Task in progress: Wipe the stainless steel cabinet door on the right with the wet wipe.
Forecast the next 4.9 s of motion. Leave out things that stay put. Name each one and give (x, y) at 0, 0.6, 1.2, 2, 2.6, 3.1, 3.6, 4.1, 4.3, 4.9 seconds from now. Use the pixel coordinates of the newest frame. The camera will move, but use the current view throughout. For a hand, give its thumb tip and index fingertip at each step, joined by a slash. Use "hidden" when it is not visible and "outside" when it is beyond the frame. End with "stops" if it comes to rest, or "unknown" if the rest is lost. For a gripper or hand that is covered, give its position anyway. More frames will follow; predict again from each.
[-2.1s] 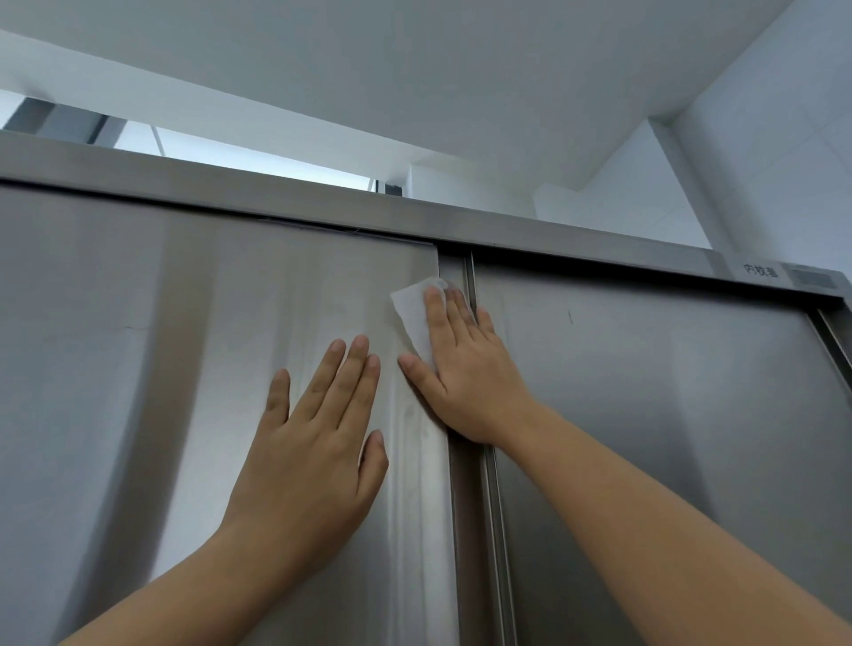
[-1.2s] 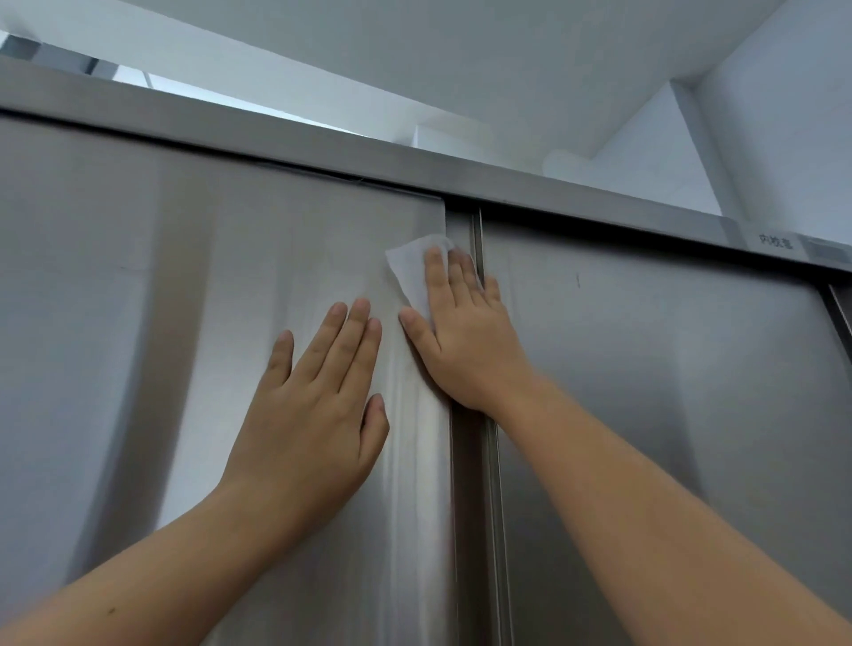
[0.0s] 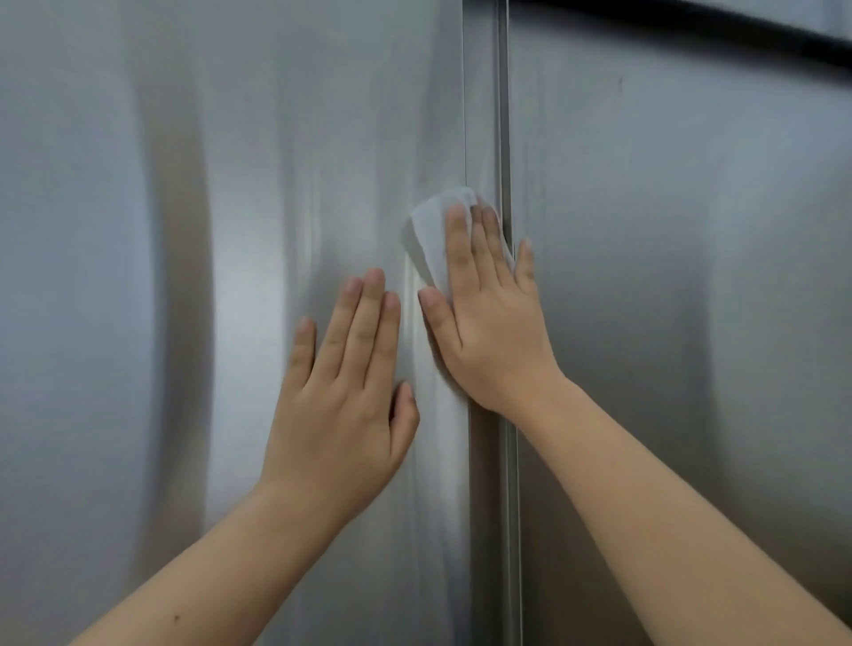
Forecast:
white wet wipe: (447, 236) (450, 346) (459, 467) (459, 617) outside (460, 645) outside outside outside (453, 592)
left hand: (397, 371)/(376, 286) (387, 485)/(374, 403) (394, 551)/(372, 469) outside/(378, 570) outside/(370, 631) outside outside outside outside outside/(376, 607)
right hand: (421, 276)/(455, 200) (424, 389)/(459, 314) (437, 498)/(477, 420) outside/(472, 566) outside/(475, 610) outside/(479, 587) outside outside outside (422, 629)/(471, 536)

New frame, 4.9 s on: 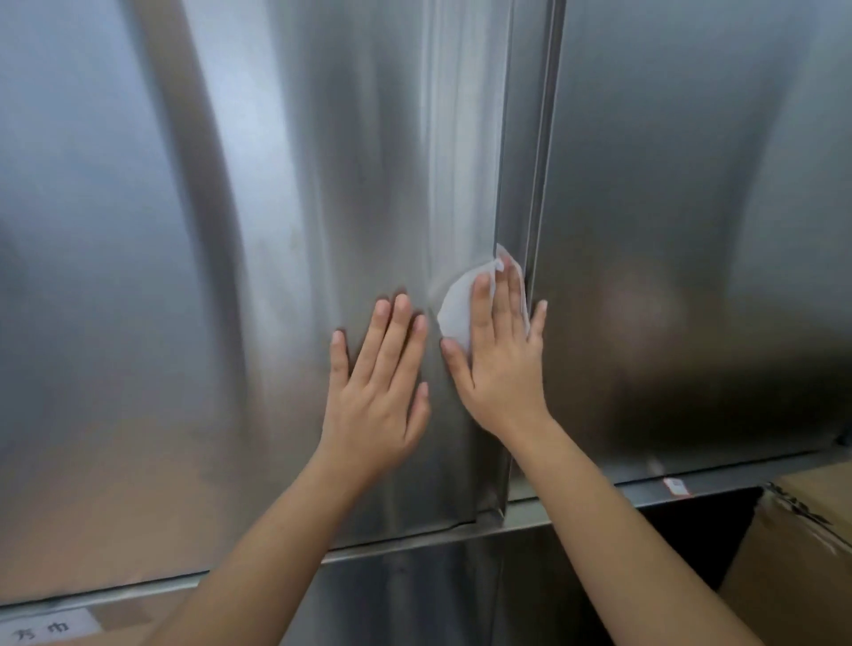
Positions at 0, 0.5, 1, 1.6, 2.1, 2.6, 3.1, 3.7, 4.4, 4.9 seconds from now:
white wet wipe: (475, 301) (483, 140) outside outside outside outside (487, 37) (446, 206) outside outside
left hand: (419, 372)/(413, 308) (435, 170)/(429, 83) outside outside outside outside (404, 150)/(388, 58) (396, 316)/(371, 225) outside unknown
right hand: (449, 326)/(493, 260) (454, 174)/(498, 98) outside outside outside outside (463, 84)/outside (454, 248)/(472, 166) outside outside

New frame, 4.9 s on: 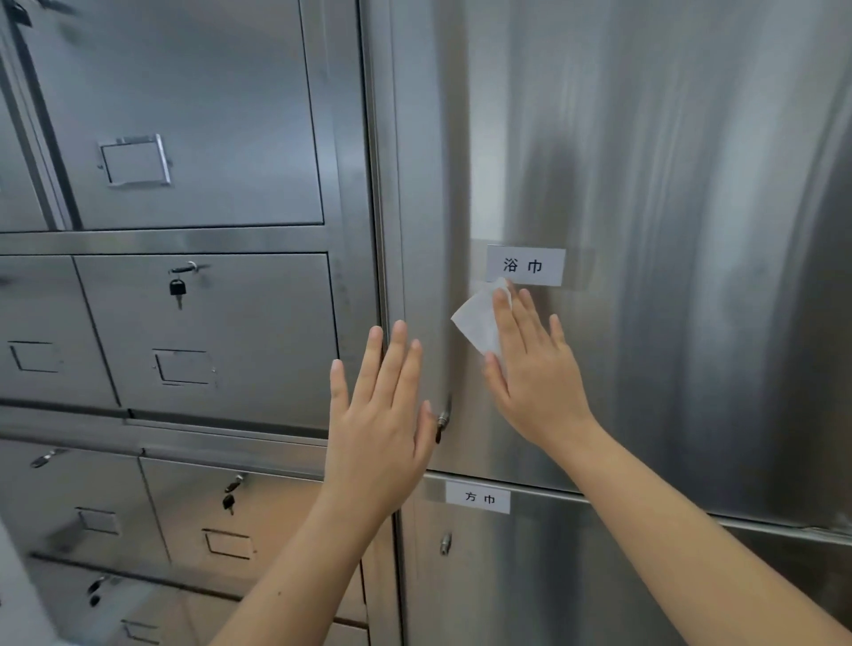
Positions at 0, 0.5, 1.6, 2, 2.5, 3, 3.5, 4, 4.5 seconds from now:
white wet wipe: (485, 317) (430, 263) (404, 47) (404, 48) outside outside outside outside (393, 44)
left hand: (422, 397)/(409, 345) (393, 323)/(390, 284) (359, 109)/(356, 57) (362, 110)/(357, 55) (349, 69)/(336, 6) (358, 81)/(348, 31) (361, 97)/(351, 44) stops
right hand: (496, 360)/(505, 298) (429, 289)/(447, 246) (407, 65)/(423, 12) (403, 78)/(402, 12) (386, 21)/outside outside outside (390, 16)/outside (388, 67)/outside

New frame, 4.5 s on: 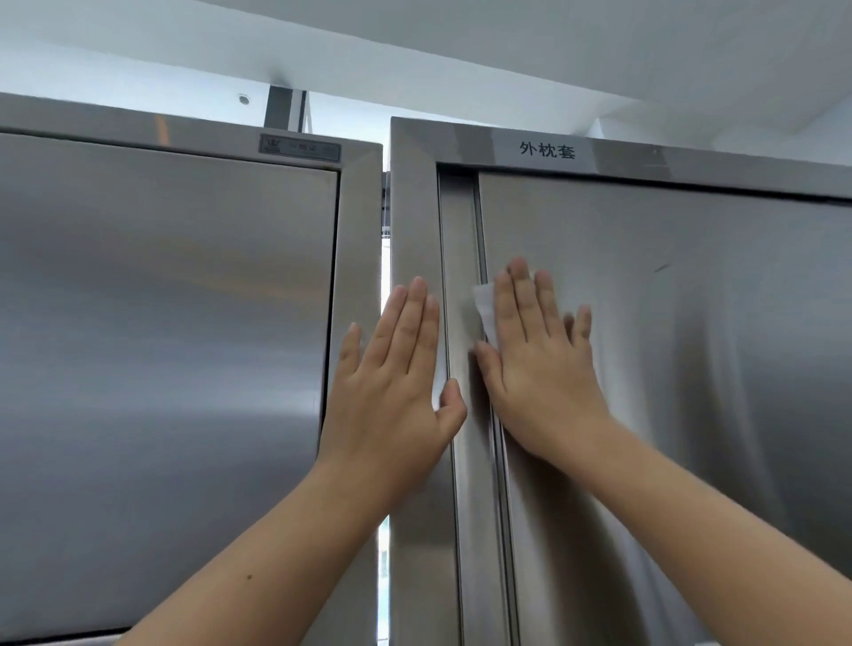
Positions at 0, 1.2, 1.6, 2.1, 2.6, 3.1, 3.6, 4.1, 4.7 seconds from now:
white wet wipe: (493, 309) (505, 452) (490, 408) (504, 549) outside outside outside outside outside
left hand: (446, 374)/(424, 298) (455, 515)/(429, 417) (457, 554)/(432, 453) outside/(434, 572) outside outside outside outside outside
right hand: (479, 334)/(509, 264) (484, 492)/(526, 404) (470, 435)/(515, 360) (494, 583)/(529, 499) outside outside outside outside outside

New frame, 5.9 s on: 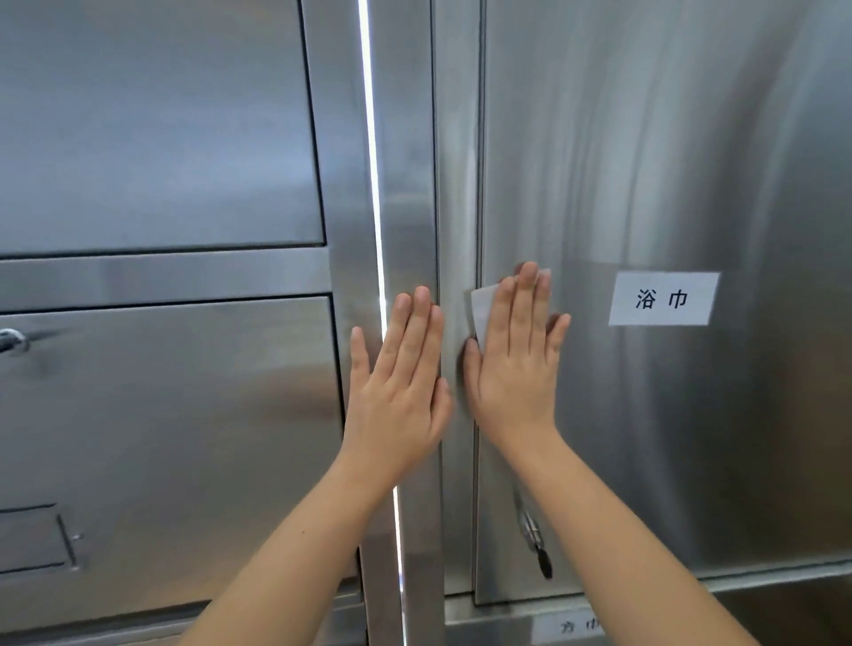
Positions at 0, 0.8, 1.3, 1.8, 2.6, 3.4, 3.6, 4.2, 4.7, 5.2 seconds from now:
white wet wipe: (494, 309) (483, 53) outside outside outside outside outside outside outside outside
left hand: (434, 365)/(425, 301) (436, 135)/(413, 28) outside outside outside (424, 7)/outside (427, 20)/outside (423, 19)/outside (419, 18)/outside (415, 48)/outside
right hand: (478, 331)/(525, 274) (468, 95)/outside outside outside outside outside outside outside outside outside

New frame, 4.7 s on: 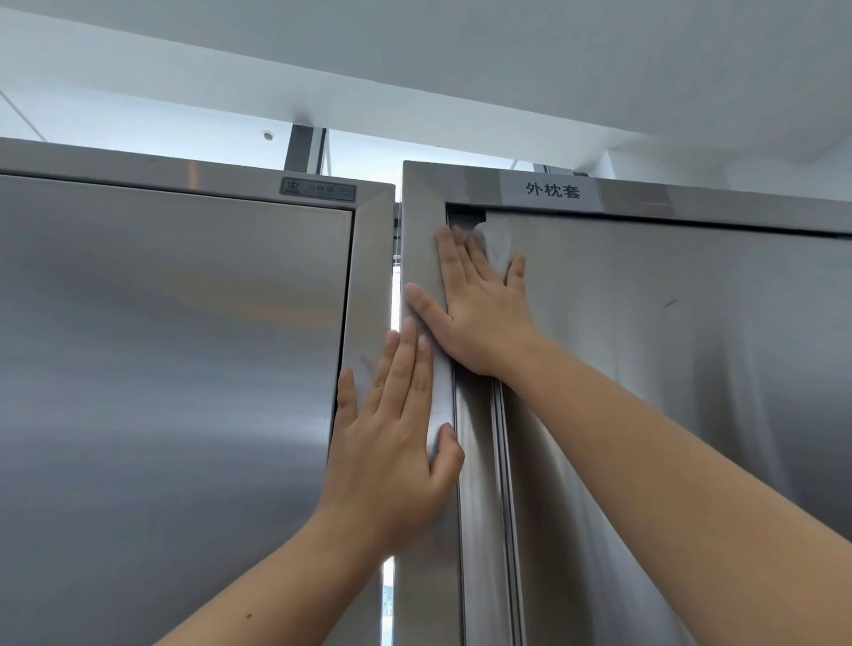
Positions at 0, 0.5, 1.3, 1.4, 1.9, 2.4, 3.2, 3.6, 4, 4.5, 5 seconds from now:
white wet wipe: (490, 248) (482, 227) (492, 230) (495, 230) (497, 230) (495, 229) (506, 406) (514, 495) (521, 573) (520, 594) (521, 610)
left hand: (448, 421)/(420, 323) (441, 436)/(418, 347) (430, 450)/(415, 364) (428, 451)/(415, 365) (420, 465)/(415, 375) (420, 471)/(410, 384) (423, 645)/(401, 527) outside/(399, 587) outside outside outside
right hand: (410, 285)/(441, 222) (413, 260)/(438, 203) (408, 285)/(437, 212) (410, 285)/(437, 212) (407, 271)/(437, 205) (409, 257)/(437, 199) (409, 458)/(443, 373) (420, 560)/(448, 465) (421, 644)/(446, 538) outside/(454, 557) outside/(460, 570)

